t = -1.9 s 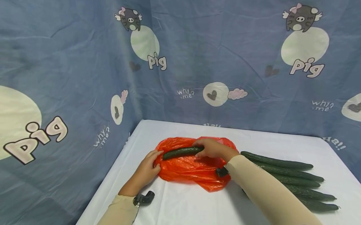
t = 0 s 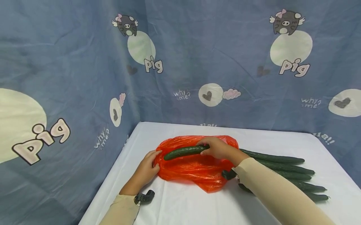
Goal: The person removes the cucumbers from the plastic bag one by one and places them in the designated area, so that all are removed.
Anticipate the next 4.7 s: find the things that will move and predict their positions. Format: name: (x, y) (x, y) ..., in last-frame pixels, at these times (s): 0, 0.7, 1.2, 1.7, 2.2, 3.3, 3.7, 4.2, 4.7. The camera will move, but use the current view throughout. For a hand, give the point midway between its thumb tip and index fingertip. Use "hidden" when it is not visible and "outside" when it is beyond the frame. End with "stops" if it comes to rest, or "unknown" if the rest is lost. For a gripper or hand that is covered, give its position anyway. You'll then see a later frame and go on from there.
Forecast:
dark green cucumber: (187, 151) (187, 152) (188, 153) (198, 163) (208, 171) (246, 187) (261, 191) (277, 197) (280, 203)
right hand: (192, 150) (193, 151) (194, 151) (204, 161) (214, 169) (250, 185) (265, 192) (280, 199) (284, 203)

